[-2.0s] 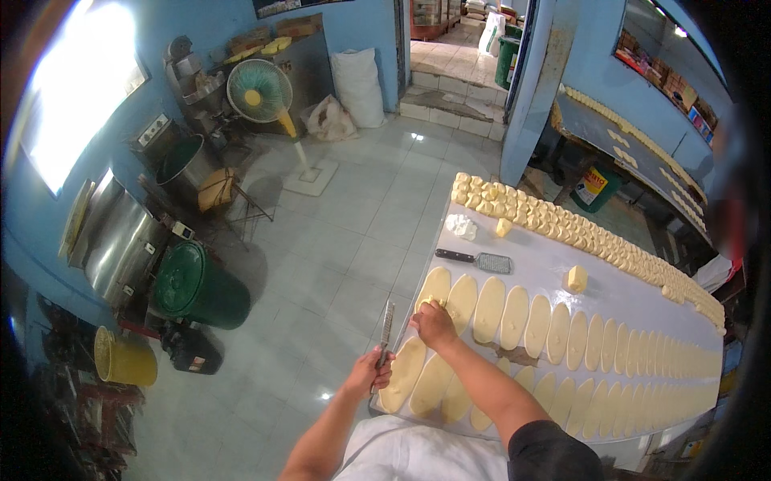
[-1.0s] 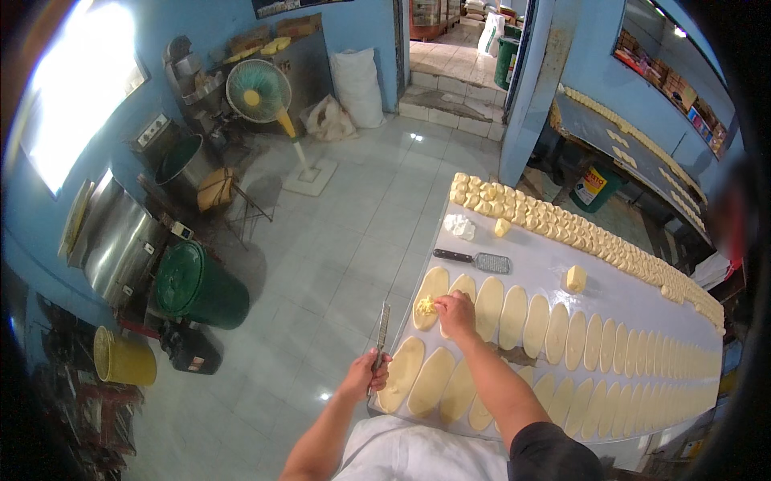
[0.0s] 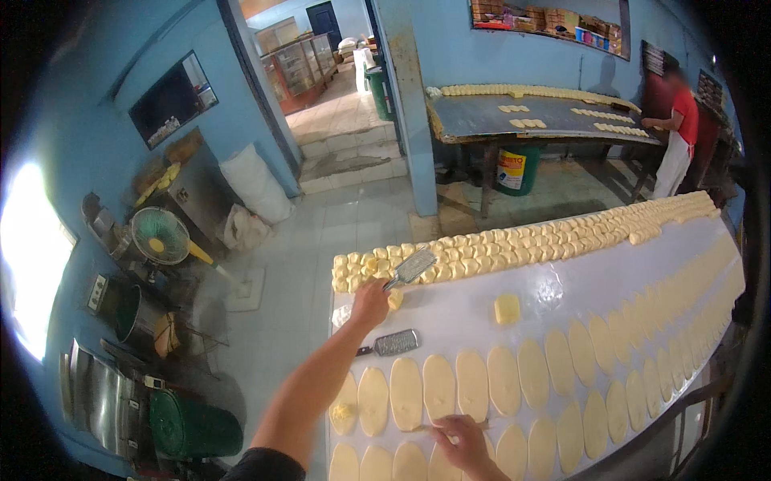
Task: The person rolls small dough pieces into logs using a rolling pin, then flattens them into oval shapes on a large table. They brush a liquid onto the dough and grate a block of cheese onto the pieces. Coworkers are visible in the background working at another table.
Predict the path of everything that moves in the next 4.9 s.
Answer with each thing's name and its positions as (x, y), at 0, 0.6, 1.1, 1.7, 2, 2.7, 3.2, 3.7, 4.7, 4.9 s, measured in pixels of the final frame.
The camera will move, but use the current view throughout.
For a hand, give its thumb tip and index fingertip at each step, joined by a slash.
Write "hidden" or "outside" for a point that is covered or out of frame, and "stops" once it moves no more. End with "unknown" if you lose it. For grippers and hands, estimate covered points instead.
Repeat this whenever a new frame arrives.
silver-handled metal grater: (410, 271) (431, 258) stops
black-handled metal grater: (387, 345) (387, 345) (386, 346) (351, 394) (351, 417) (346, 407) (356, 412) (352, 412) (354, 408) (356, 406)
small thin piece of cheese: hidden hidden (434, 378) (409, 410) (365, 412) (363, 412) (372, 393) (374, 394) (383, 379) (381, 394)
left hand: (389, 291)/(388, 282) (371, 269)/(362, 267) (376, 357)/(374, 345) (345, 419)/(349, 420) (351, 438)/(362, 442) (359, 436)/(358, 436) (368, 442)/(364, 435) (364, 440)/(360, 435) (368, 439)/(364, 436) (369, 437)/(366, 433)
right hand: (433, 435)/(437, 424) (459, 400)/(465, 386) (439, 376)/(433, 369) (404, 413)/(406, 403) (358, 417)/(362, 408) (355, 415)/(362, 407) (363, 394)/(371, 388) (369, 391)/(371, 388) (378, 378)/(382, 375) (373, 394)/(379, 386)

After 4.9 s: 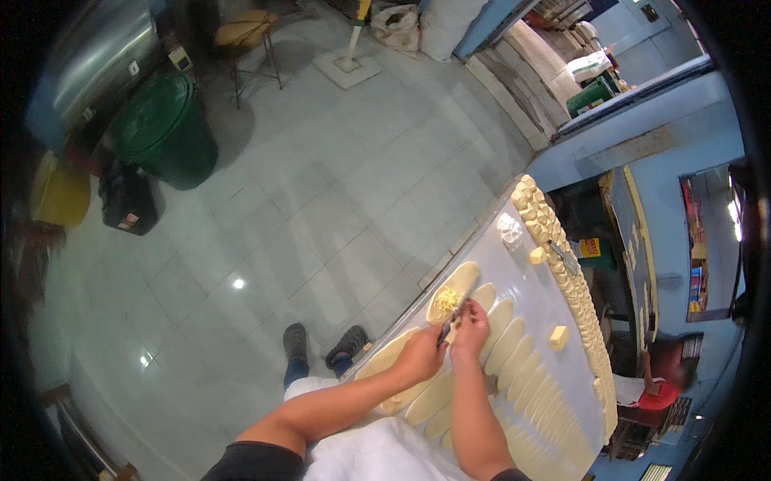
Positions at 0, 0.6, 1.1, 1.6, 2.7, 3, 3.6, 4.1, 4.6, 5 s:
black-handled metal grater: (459, 307) (457, 305) (452, 308) (474, 307) (462, 325) (464, 324) (457, 322) (462, 318) (466, 326) (467, 327)
small thin piece of cheese: (465, 308) (467, 306) (469, 294) (486, 319) (474, 316) (474, 320) hidden hidden hidden hidden
small yellow cheese block: (537, 255) (537, 255) (537, 255) (537, 255) (537, 255) (537, 255) (532, 255) (501, 331) (486, 326) (483, 329)
left hand: (445, 343)/(440, 335) (446, 343)/(442, 331) (437, 345)/(431, 335) (457, 345)/(453, 334) (450, 354)/(447, 351) (447, 358)/(443, 350) (443, 357)/(440, 353) (446, 351)/(441, 341) (448, 357)/(447, 347) (452, 359)/(450, 348)
right hand: (463, 303)/(466, 299) (458, 307)/(468, 300) (472, 289)/(473, 292) (482, 319)/(485, 314) (470, 314)/(472, 313) (458, 318)/(473, 319) (512, 256)/(531, 246) (481, 334)/(493, 320) (470, 329)/(483, 315) (470, 335)/(482, 321)

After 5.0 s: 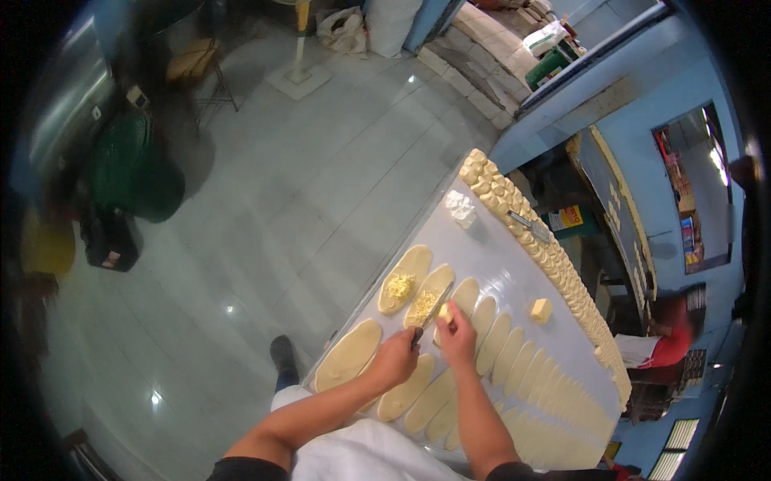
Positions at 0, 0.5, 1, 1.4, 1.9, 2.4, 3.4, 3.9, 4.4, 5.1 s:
black-handled metal grater: (430, 313) (432, 315) (434, 314) (435, 307) (452, 313) (452, 319) (457, 326) stops
small yellow cheese block: (446, 313) (446, 311) (460, 299) (450, 311) (471, 337) (457, 338) (479, 315) (480, 314) (463, 336) (465, 336)
left hand: (418, 347)/(416, 336) (419, 349)/(418, 337) (420, 349)/(419, 337) (419, 348)/(419, 335) (435, 350)/(434, 337) (438, 354)/(435, 344) (443, 361)/(440, 351) stops
right hand: (438, 321)/(449, 304) (441, 321)/(452, 303) (456, 307)/(466, 293) (442, 318)/(451, 305) (472, 334)/(481, 321) (447, 339)/(463, 324) (465, 318)/(479, 304) (472, 316)/(484, 302) (461, 337)/(472, 318) (462, 340)/(473, 322)

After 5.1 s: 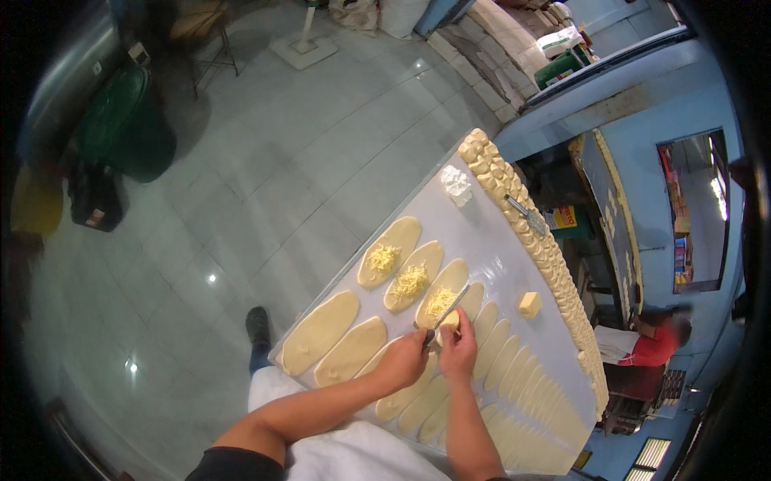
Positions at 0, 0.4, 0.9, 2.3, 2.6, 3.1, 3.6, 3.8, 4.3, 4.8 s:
black-handled metal grater: (447, 311) (450, 312) (468, 314) (459, 322) (457, 323) (462, 327) (465, 329) (467, 327) (468, 332) (470, 332)
small yellow cheese block: (449, 321) (474, 312) (486, 326) (456, 335) (472, 313) (477, 315) (483, 315) (471, 331) (488, 316) (486, 336)
left hand: (428, 350)/(426, 340) (428, 348)/(427, 337) (442, 355)/(441, 339) (444, 358)/(439, 351) (442, 357)/(441, 349) (448, 360)/(446, 350) (451, 364)/(448, 354) stops
right hand: (446, 325)/(459, 308) (467, 316)/(480, 304) (498, 327)/(489, 315) (449, 337)/(463, 327) (465, 312)/(478, 306) (471, 314)/(482, 308) (477, 314)/(485, 307) (465, 330)/(475, 322) (483, 317)/(491, 310) (481, 335)/(492, 326)

